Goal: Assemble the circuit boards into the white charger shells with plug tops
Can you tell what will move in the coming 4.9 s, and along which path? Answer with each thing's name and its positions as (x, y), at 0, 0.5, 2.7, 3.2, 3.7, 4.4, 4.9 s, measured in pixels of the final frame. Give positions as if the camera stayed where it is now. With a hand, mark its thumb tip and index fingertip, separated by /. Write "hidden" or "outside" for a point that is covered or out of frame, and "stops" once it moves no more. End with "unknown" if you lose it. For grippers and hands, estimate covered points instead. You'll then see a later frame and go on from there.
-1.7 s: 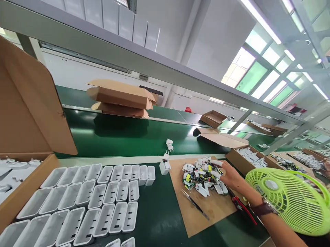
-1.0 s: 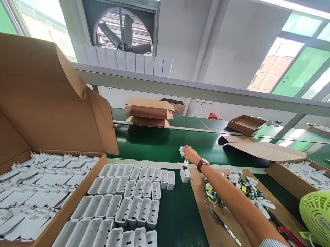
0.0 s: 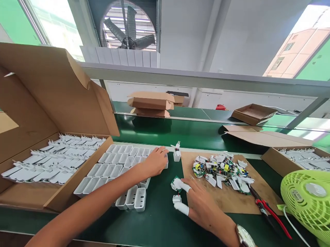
white charger shell: (165, 162) (166, 205) hidden (167, 188) (169, 189) (169, 195) (169, 194)
left hand: (163, 164)/(165, 165) (164, 213)/(165, 216) unknown
right hand: (178, 203)/(178, 190) (180, 186)/(179, 185) unknown

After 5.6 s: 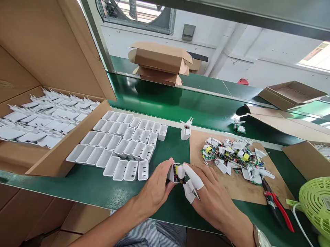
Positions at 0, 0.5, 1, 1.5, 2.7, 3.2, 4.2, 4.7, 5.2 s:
circuit board with white plug top: (180, 173) (177, 176) (173, 177) (169, 175) (177, 172) (183, 166) (183, 163) (181, 163) (154, 136)
white charger shell: (174, 173) (176, 175) (175, 175) (170, 175) (177, 177) (179, 173) (184, 170) (179, 172) (150, 141)
left hand: (173, 179)/(173, 160) (169, 178)/(175, 160) (175, 183)/(172, 159) (169, 175)/(168, 160) (178, 186)/(173, 161) (178, 185)/(176, 160) (176, 182)/(174, 158) (173, 183)/(173, 160) (145, 148)/(138, 115)
right hand: (195, 183)/(181, 167) (185, 185)/(178, 171) (187, 181)/(177, 176) (183, 181)/(177, 171) (183, 173)/(175, 173) (187, 172)/(181, 166) (188, 167)/(177, 162) (185, 168)/(177, 162) (198, 115)/(197, 111)

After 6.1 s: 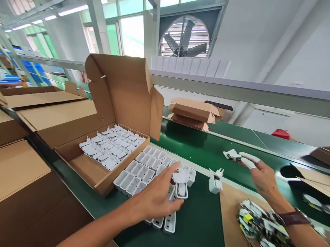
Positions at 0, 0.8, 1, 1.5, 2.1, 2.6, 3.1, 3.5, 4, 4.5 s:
circuit board with white plug top: (181, 183) (208, 179) stops
white charger shell: (181, 189) (207, 183) stops
circuit board with white plug top: (233, 156) outside outside outside (231, 242) (236, 237) outside outside (227, 245) (222, 240)
white charger shell: (170, 222) (170, 222) (170, 222) (177, 228) (201, 236) (201, 234) (199, 231) (199, 229) (201, 235) (202, 236)
left hand: (177, 198)/(178, 161) (212, 191)/(212, 159) (209, 190)/(207, 163) (175, 237)/(175, 242) (198, 245)/(205, 233) outside/(205, 216) (191, 236)/(211, 236) (200, 241)/(205, 210) (196, 240)/(207, 215) (195, 239)/(209, 217)
right hand: (240, 158)/(237, 155) outside outside outside outside/(221, 224) outside/(232, 228) outside/(242, 243) outside outside/(222, 235) outside/(220, 228)

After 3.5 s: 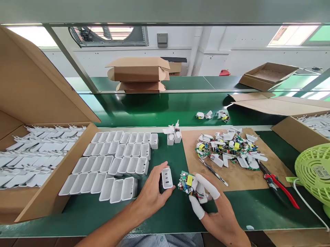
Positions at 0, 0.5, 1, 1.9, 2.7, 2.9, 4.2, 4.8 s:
circuit board with white plug top: (189, 184) (174, 185) (172, 184) (173, 186) (165, 177) (163, 175) (166, 182) (166, 177)
white charger shell: (167, 178) (167, 182) (167, 182) (169, 184) (166, 179) (165, 178) (168, 184) (169, 181)
right hand: (197, 192)/(196, 173) (186, 196)/(175, 176) (186, 195)/(172, 173) (180, 196)/(170, 185) unknown

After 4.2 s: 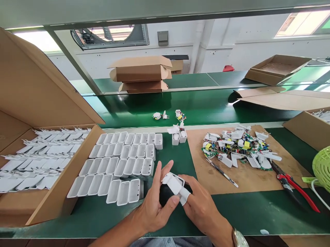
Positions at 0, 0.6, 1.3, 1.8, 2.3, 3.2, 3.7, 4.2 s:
circuit board with white plug top: (173, 183) (172, 177) (178, 182) (182, 174) (173, 172) (170, 133) stops
white charger shell: (175, 185) (176, 182) (178, 185) (177, 178) (174, 179) (169, 137) stops
left hand: (175, 193)/(160, 162) (165, 177)/(160, 158) (176, 193)/(165, 170) (176, 191)/(167, 167) (174, 187)/(166, 156) (165, 128)/(161, 114) unknown
right hand: (187, 191)/(177, 190) (183, 188)/(174, 182) (181, 181)/(175, 179) (184, 183)/(183, 171) (184, 186)/(177, 175) (189, 149)/(184, 139) unknown

